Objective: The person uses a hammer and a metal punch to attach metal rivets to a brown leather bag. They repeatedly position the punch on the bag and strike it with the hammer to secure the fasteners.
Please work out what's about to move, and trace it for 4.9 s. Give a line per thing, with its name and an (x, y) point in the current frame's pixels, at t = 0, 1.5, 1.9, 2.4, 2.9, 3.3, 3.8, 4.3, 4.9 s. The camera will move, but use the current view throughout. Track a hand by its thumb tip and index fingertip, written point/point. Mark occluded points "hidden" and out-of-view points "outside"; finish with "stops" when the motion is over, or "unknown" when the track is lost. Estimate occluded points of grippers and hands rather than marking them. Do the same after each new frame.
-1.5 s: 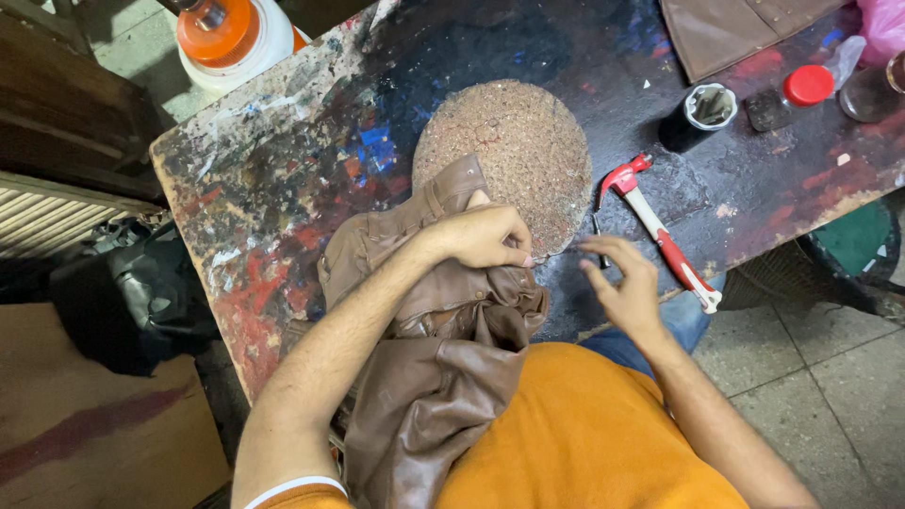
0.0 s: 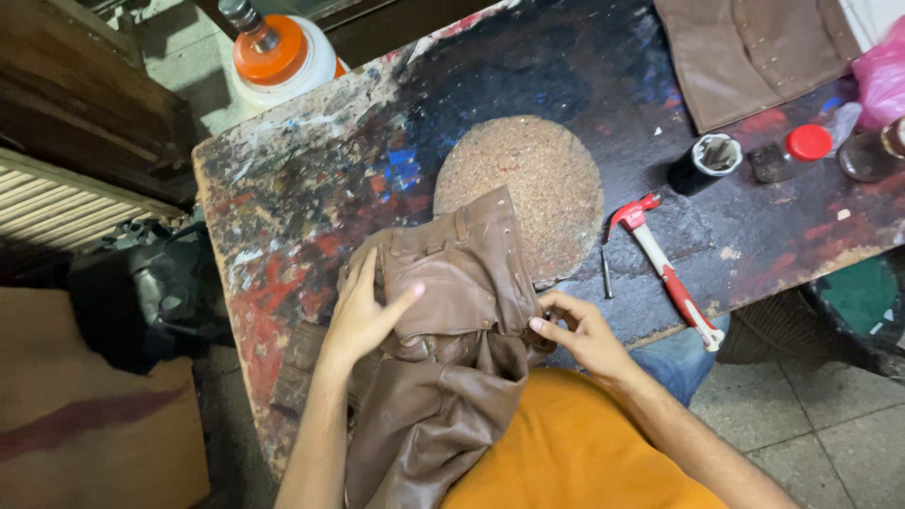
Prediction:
brown leather bag with grey lining: (431, 332) (333, 273) (345, 264) (351, 281) (342, 278) (354, 281) (360, 290) (364, 287) (371, 293)
left hand: (421, 292)/(368, 248) (250, 271)/(248, 258) (274, 270)/(265, 252) (321, 299)/(284, 289) (373, 280)/(340, 252) (436, 323)/(418, 296) (456, 345)/(431, 317) (472, 365)/(449, 340) (340, 283)/(314, 275)
right hand: (532, 327)/(527, 320) (445, 307)/(426, 271) (460, 286)/(447, 256) (579, 326)/(566, 316) (569, 322)/(556, 312) (569, 323)/(557, 311) (539, 321)/(526, 308) (480, 338)/(460, 278) (481, 328)/(477, 286)

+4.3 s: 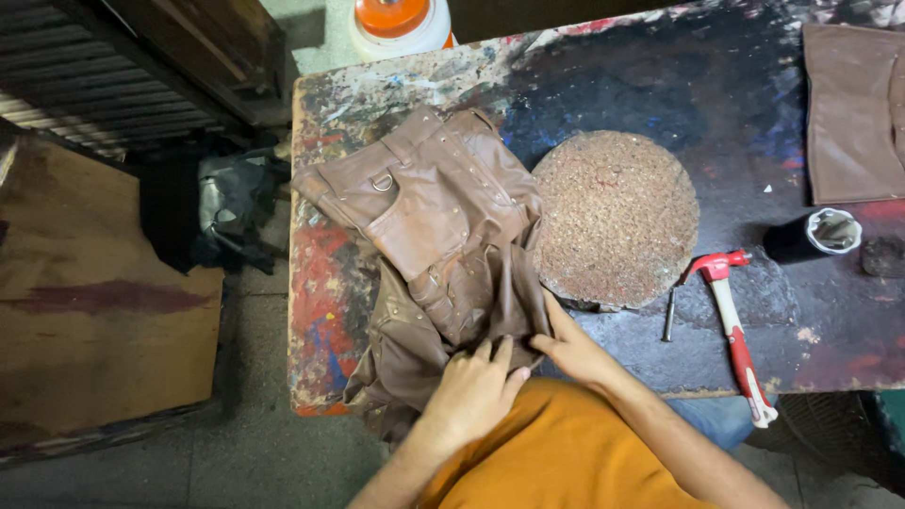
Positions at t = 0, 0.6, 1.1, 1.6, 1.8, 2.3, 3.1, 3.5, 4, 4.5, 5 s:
brown leather bag with grey lining: (436, 262) (440, 269) (416, 256) (438, 288) (431, 278) (433, 274) (423, 280) (438, 286) (451, 283) stops
left hand: (523, 368)/(504, 337) (416, 251)/(392, 236) (346, 250)/(340, 215) (388, 329)/(394, 300) (285, 283)/(275, 247) (494, 274)/(484, 268) (441, 258)/(445, 250) (473, 303)/(476, 303) (518, 351)/(526, 343) (551, 350)/(554, 340) (558, 356)/(563, 340)
right hand: (531, 344)/(527, 280) (536, 335)/(541, 293) (510, 388)/(505, 331) (507, 307)/(512, 270) (492, 360)/(476, 336) (484, 363)/(458, 329) (494, 323)/(507, 272) (535, 309)/(528, 290) (532, 347)/(531, 333) (565, 351)/(565, 338) (572, 352)/(573, 341)

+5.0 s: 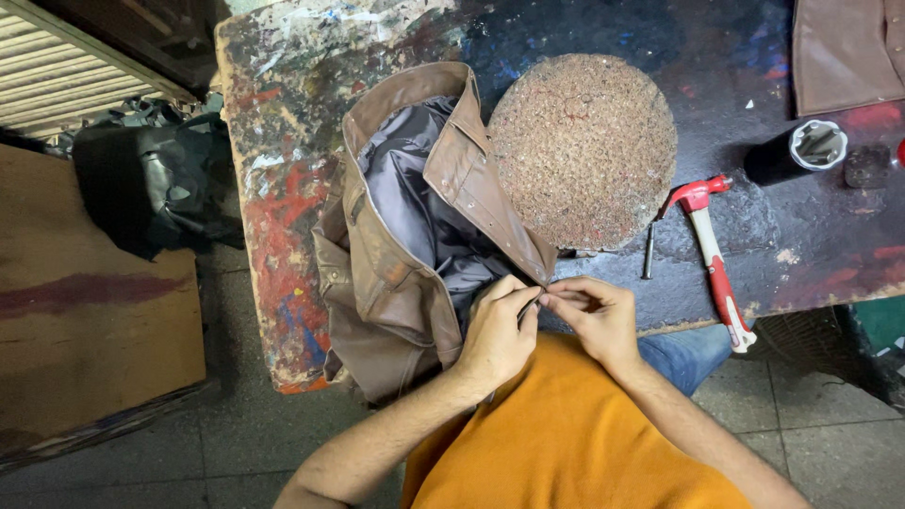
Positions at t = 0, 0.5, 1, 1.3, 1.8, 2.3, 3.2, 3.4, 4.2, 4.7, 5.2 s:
left hand: (535, 306)/(539, 288) (537, 303)/(541, 288) (539, 300)/(546, 286) (539, 298)/(541, 284) (572, 368)/(542, 301) (578, 390)/(547, 342) (565, 364)/(544, 324) (526, 298)/(521, 290) (483, 260)/(493, 250) (504, 286)/(508, 281) (508, 286)/(510, 280)
right hand: (550, 299)/(550, 287) (548, 296)/(555, 285) (554, 291)/(561, 282) (558, 295)/(558, 280) (556, 298)/(549, 293) (557, 296)/(553, 289) (548, 292)/(545, 284) (540, 292)/(535, 286) (508, 258)/(505, 225) (516, 272)/(502, 255) (512, 267)/(511, 256)

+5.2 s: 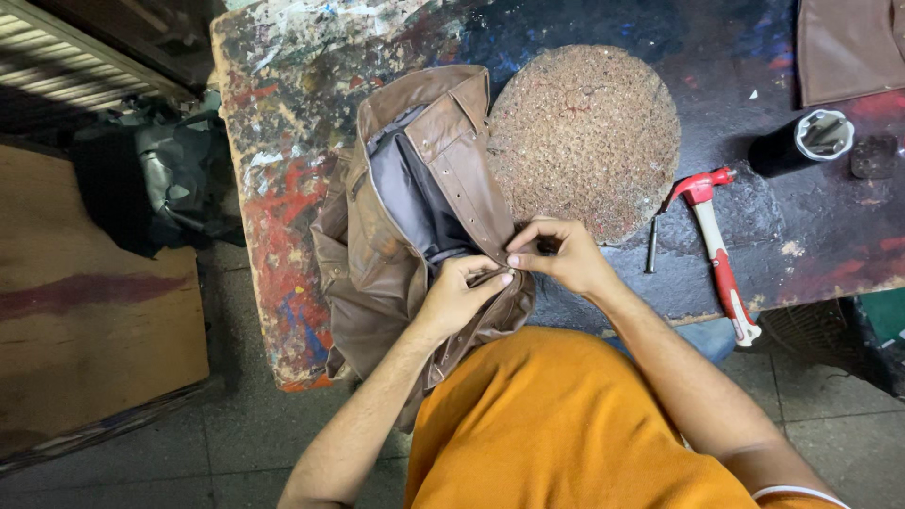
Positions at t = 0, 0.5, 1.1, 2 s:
left hand: (509, 281)/(511, 276) (500, 273)/(511, 264) (507, 271)/(513, 265) (504, 316)/(491, 251)
right hand: (513, 263)/(512, 251) (511, 261)/(511, 249) (515, 257)/(512, 249) (561, 282)/(553, 260)

